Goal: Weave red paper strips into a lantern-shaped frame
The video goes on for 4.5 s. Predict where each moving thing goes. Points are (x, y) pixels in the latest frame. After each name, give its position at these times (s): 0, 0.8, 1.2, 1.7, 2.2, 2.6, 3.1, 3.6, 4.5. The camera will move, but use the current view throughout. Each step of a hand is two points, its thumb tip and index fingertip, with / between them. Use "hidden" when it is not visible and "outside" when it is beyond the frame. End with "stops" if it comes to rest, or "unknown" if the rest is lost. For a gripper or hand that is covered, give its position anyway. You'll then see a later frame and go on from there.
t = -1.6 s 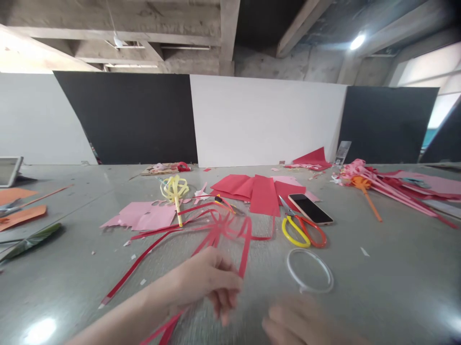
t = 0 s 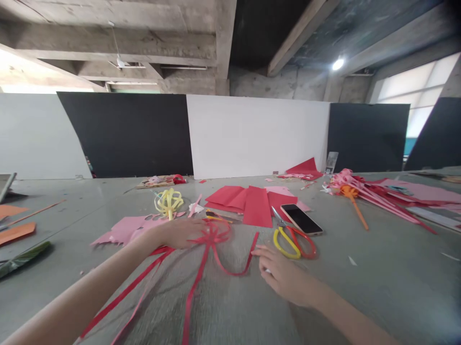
left hand: (198, 241)/(215, 232) (225, 272)/(232, 289) (225, 265)/(226, 278) (239, 259)/(249, 264) (235, 299)/(236, 312) (246, 307)/(245, 325) (231, 286)/(231, 296) (236, 290)/(233, 293) (243, 309)/(244, 299)
right hand: (266, 270)/(264, 278) (273, 274)/(274, 283) (269, 338)/(266, 339) (258, 339)/(252, 340) (253, 329)/(245, 326) outside/(243, 343) (252, 313)/(252, 322) outside/(237, 341) (249, 316)/(242, 325)

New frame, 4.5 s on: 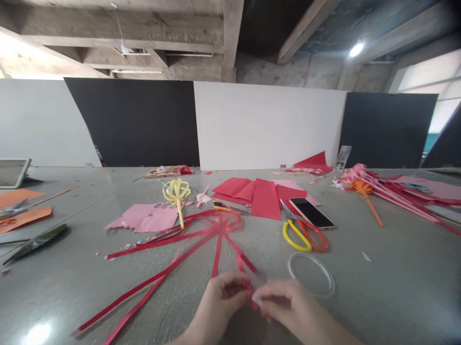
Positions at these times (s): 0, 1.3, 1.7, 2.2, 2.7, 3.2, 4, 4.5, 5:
left hand: (255, 296)/(256, 287) (253, 299)/(247, 289) (253, 304)/(247, 292) (254, 305)/(248, 291) (257, 305)/(258, 309) (254, 300)/(254, 311) (255, 302)/(253, 320) (258, 308)/(250, 321) (258, 303)/(254, 317)
right hand: (261, 303)/(254, 311) (265, 303)/(256, 265) (266, 309)/(254, 271) (265, 311)/(253, 271) (266, 302)/(255, 269) (263, 301)/(260, 312) (265, 305)/(257, 311) (271, 315)/(267, 328) (275, 335)/outside

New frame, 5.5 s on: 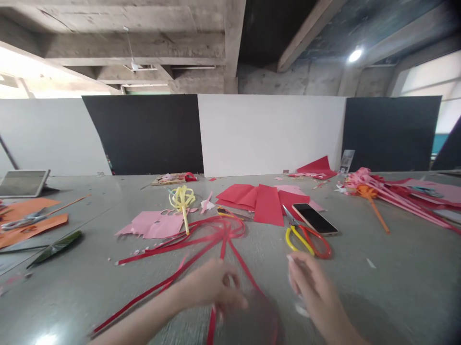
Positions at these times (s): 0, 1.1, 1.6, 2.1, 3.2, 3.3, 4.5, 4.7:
red paper strip lantern frame: (223, 236) (205, 246) (209, 233) hidden (225, 241) stops
left hand: (247, 306)/(240, 296) (201, 242)/(203, 239) (205, 219)/(211, 215) unknown
right hand: (293, 264)/(289, 266) (300, 253)/(295, 253) (302, 251)/(297, 252) (300, 253)/(295, 252) (291, 262)/(286, 260) (288, 264)/(285, 266) (264, 303)/(261, 306) (263, 306)/(258, 309)

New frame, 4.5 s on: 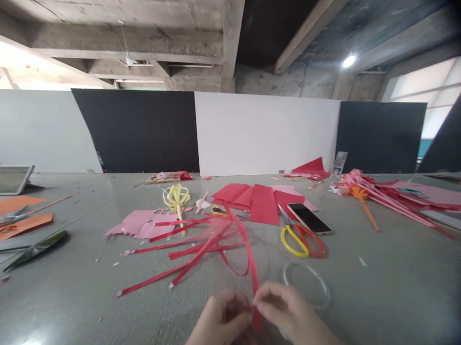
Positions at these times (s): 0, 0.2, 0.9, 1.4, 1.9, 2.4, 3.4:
left hand: (255, 316)/(250, 315) (253, 324)/(252, 316) (255, 315)/(254, 329) (248, 300)/(243, 309) (251, 305)/(251, 318) (252, 309)/(253, 329) (252, 315)/(254, 332)
right hand: (258, 303)/(254, 307) (257, 307)/(252, 310) (258, 307)/(253, 314) (260, 297)/(255, 306) (263, 308)/(254, 266) (261, 312)/(251, 274) (260, 323)/(248, 279)

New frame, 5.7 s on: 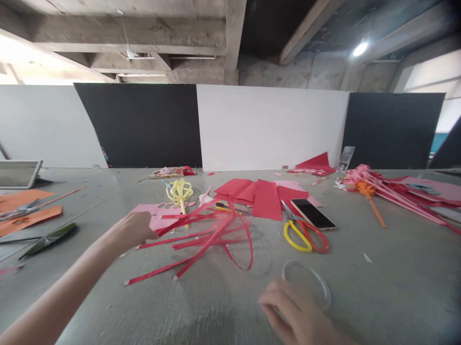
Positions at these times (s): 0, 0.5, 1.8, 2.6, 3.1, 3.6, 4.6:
left hand: (155, 221)/(159, 228) (192, 260)/(199, 260) (253, 228)/(255, 236) (262, 300)/(259, 307) (257, 293)/(260, 304) (256, 292)/(258, 305) (261, 304)/(260, 306)
right hand: (273, 302)/(266, 312) (274, 299)/(266, 308) (261, 301)/(260, 308) (266, 287)/(264, 295) (265, 295)/(260, 301) (269, 296)/(261, 261) (268, 298)/(258, 266)

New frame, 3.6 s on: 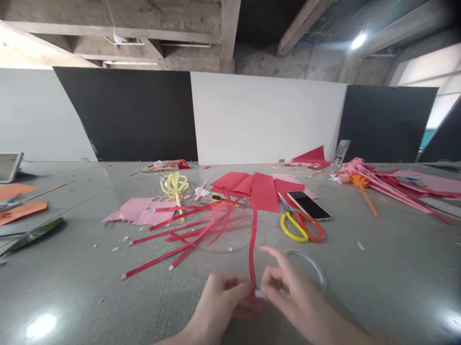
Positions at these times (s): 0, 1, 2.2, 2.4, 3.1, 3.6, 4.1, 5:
red paper strip lantern frame: (215, 225) (215, 226) (215, 226) (216, 225) (215, 220) (215, 224) (212, 223) (229, 238)
left hand: (253, 281)/(256, 294) (258, 293)/(258, 295) (254, 297)/(255, 315) (254, 303)/(254, 314) (211, 226)/(208, 234) (188, 272)/(195, 273) (253, 221)/(253, 217) (260, 213)/(274, 223)
right hand: (267, 285)/(259, 251) (265, 287)/(255, 256) (268, 296)/(264, 307) (270, 303)/(268, 312) (273, 295)/(266, 306) (266, 286)/(258, 292) (268, 276)/(260, 281) (261, 283)/(262, 288)

